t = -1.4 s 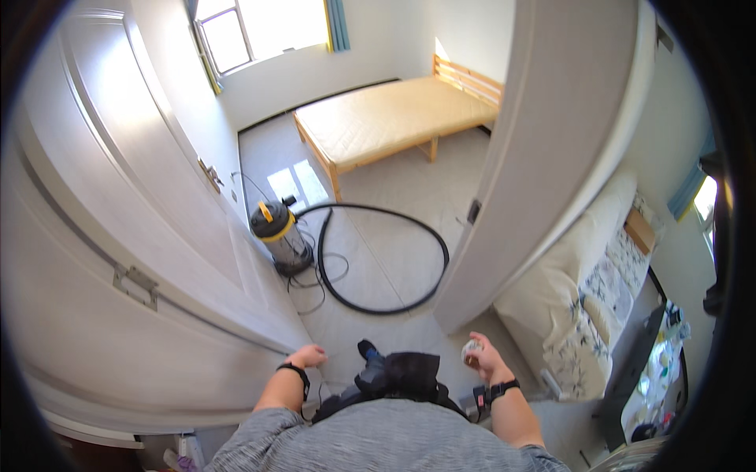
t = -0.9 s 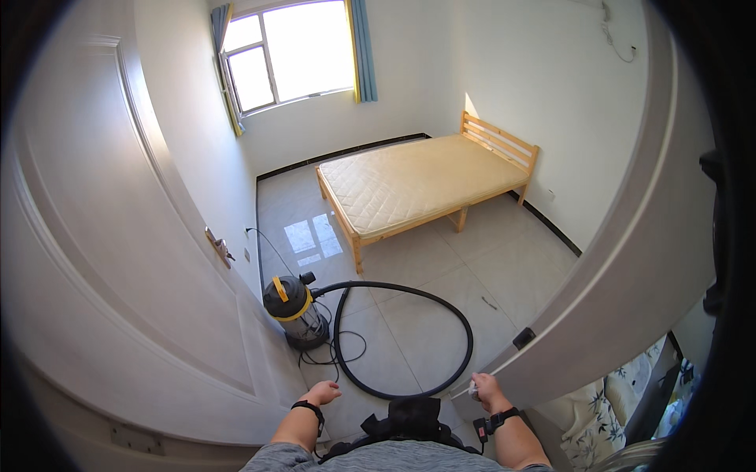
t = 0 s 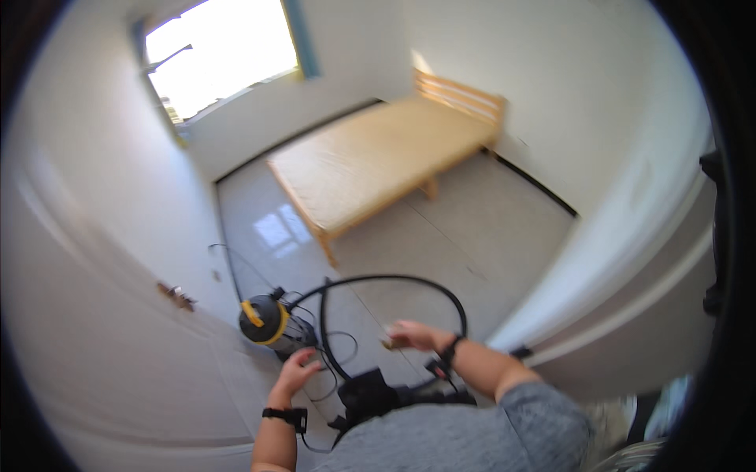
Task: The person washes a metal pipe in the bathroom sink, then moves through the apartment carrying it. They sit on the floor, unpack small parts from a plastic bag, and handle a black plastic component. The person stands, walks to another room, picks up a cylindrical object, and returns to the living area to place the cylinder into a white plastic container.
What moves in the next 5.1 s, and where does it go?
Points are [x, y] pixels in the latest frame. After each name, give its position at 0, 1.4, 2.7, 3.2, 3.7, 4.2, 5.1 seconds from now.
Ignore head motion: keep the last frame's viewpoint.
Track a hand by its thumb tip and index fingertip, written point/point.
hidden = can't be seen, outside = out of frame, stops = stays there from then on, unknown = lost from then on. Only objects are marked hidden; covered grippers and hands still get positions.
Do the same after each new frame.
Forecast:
beige knitted cloth: [391, 342] [325, 368] [315, 319] [342, 273] [337, 295] [336, 299] [381, 230]
short thin metal pipe: [475, 270] [475, 270] [475, 270] [475, 270] [475, 270] [474, 278] [478, 302]
left hand: [320, 366]/[313, 351] [323, 355]/[320, 359] [314, 303]/[312, 313] [349, 275]/[344, 273] [335, 296]/[329, 297] [334, 299]/[331, 298] [383, 232]/[385, 226]
right hand: [386, 334]/[383, 333] [470, 402]/[474, 402] [460, 315]/[468, 317] [484, 301]/[489, 303] [482, 292]/[482, 294] [476, 288]/[477, 289] [473, 315]/[472, 321]

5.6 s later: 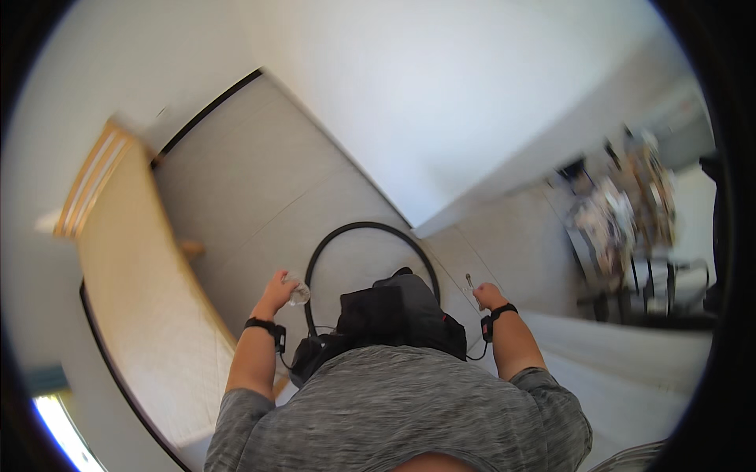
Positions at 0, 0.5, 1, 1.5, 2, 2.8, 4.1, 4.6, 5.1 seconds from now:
beige knitted cloth: [297, 293] [425, 254] [542, 204] [577, 160] [576, 145] [558, 149] [657, 184] [670, 270] [674, 276]
short thin metal pipe: [474, 290] [526, 292] [605, 257] [634, 223] [619, 198] [573, 169] hidden hidden hidden
left hand: [293, 285]/[288, 276] [425, 253]/[417, 245] [536, 202]/[529, 196] [573, 156]/[565, 154] [571, 143]/[562, 138] [553, 147]/[549, 145] [650, 182]/[650, 184] [666, 262]/[666, 265] [674, 271]/[672, 270]
right hand: [470, 292]/[476, 296] [521, 294]/[517, 301] [596, 262]/[592, 263] [627, 231]/[625, 230] [613, 201]/[611, 203] [572, 173]/[572, 175] [650, 192]/[649, 195] [658, 281]/[658, 284] [674, 292]/[671, 295]

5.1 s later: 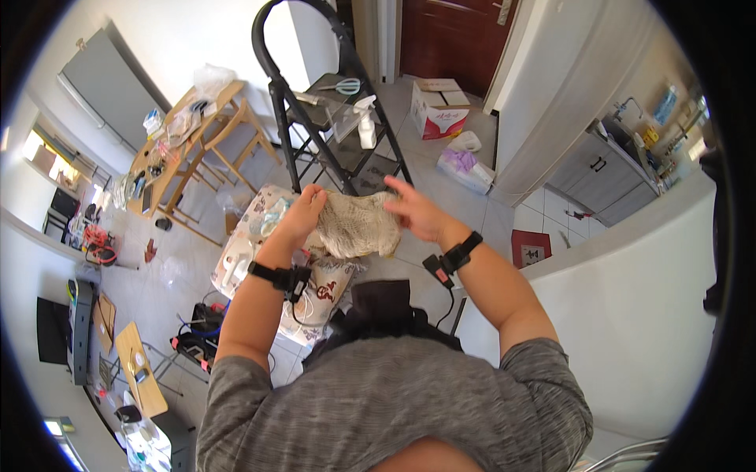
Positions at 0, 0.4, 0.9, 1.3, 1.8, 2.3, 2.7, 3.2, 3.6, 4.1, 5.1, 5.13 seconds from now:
beige knitted cloth: [357, 224] [355, 172] [347, 75] outside [279, 5] stops
left hand: [329, 196]/[327, 195] [323, 195]/[320, 177] [297, 113]/[291, 116] [289, 198]/[286, 204] [327, 306]/[326, 311] [356, 344]/[355, 352] [376, 398]/[379, 402] [327, 448]/[328, 451] [284, 445]/[285, 448] [114, 362]/[117, 359] [42, 250]/[36, 235] [40, 250]/[35, 237]
right hand: [391, 196]/[386, 177] [382, 171]/[370, 149] [372, 60]/[358, 61] outside [290, 28]/[279, 18] [289, 104]/[280, 98] [344, 279]/[338, 276] [324, 331]/[325, 329] [254, 326]/[256, 323] [216, 304]/[221, 305] [142, 246]/[146, 248] [138, 243]/[142, 245]

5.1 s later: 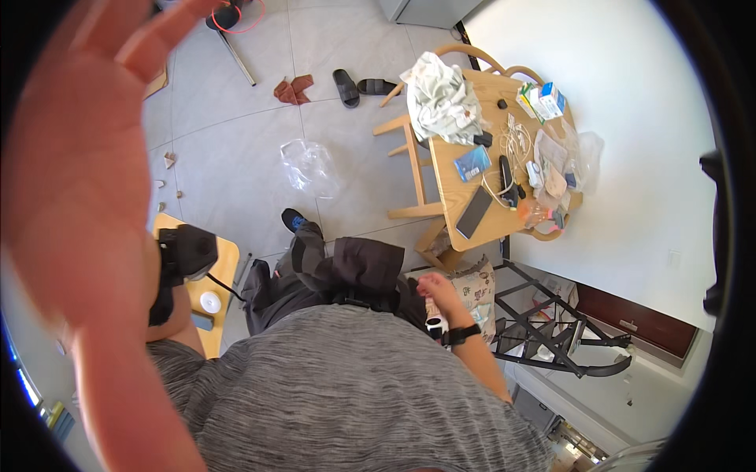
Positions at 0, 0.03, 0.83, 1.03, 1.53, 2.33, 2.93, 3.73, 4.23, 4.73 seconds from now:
right hand: [421, 281]/[417, 282] [421, 272]/[418, 273] [298, 51]/[299, 57] [299, 22]/[301, 27] outside outside outside outside outside outside

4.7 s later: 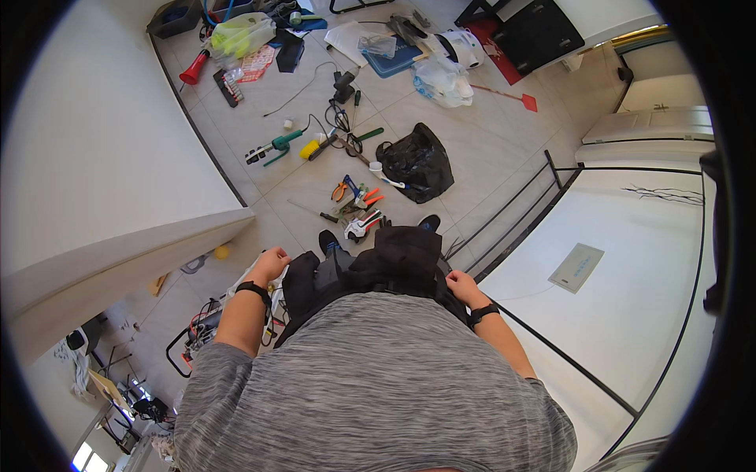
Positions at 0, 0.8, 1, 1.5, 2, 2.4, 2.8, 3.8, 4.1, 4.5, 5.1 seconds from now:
left hand: [289, 260]/[284, 257] [371, 286]/[358, 304] [381, 263]/[367, 279] [402, 157]/[389, 167] [411, 106]/[403, 115] [446, 128]/[440, 139] [475, 127]/[466, 135] [460, 127]/[453, 126] [438, 131]/[431, 135] [434, 125]/[426, 131] [436, 110]/[430, 121]
right hand: [443, 281]/[447, 282] [494, 262]/[491, 269] [501, 253]/[497, 261] [517, 212]/[514, 222] [533, 136]/[532, 147] [536, 116]/[537, 125] [545, 110]/[545, 117] [525, 61]/[527, 64] [509, 44]/[512, 47] [491, 29]/[494, 32] [466, 13]/[468, 16]

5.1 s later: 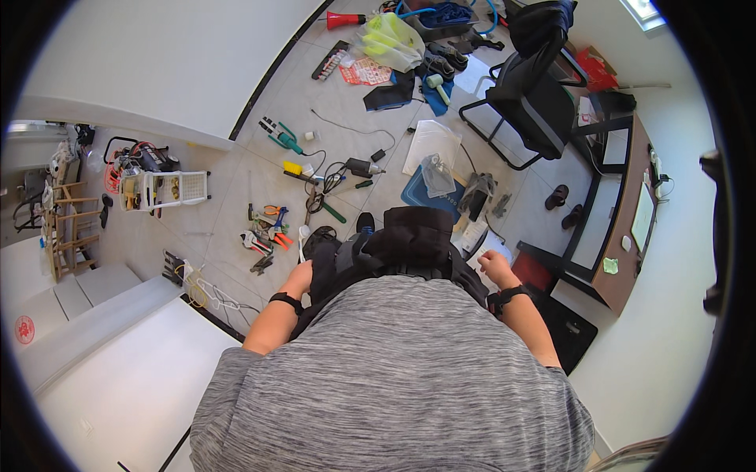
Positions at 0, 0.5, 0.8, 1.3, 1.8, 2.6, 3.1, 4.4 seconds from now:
left hand: [325, 271]/[318, 268] [331, 265]/[324, 265] [328, 260]/[322, 259] [324, 258]/[318, 257] [320, 259]/[316, 256] [341, 245]/[336, 242] [335, 241]/[330, 238] [339, 248]/[336, 246]

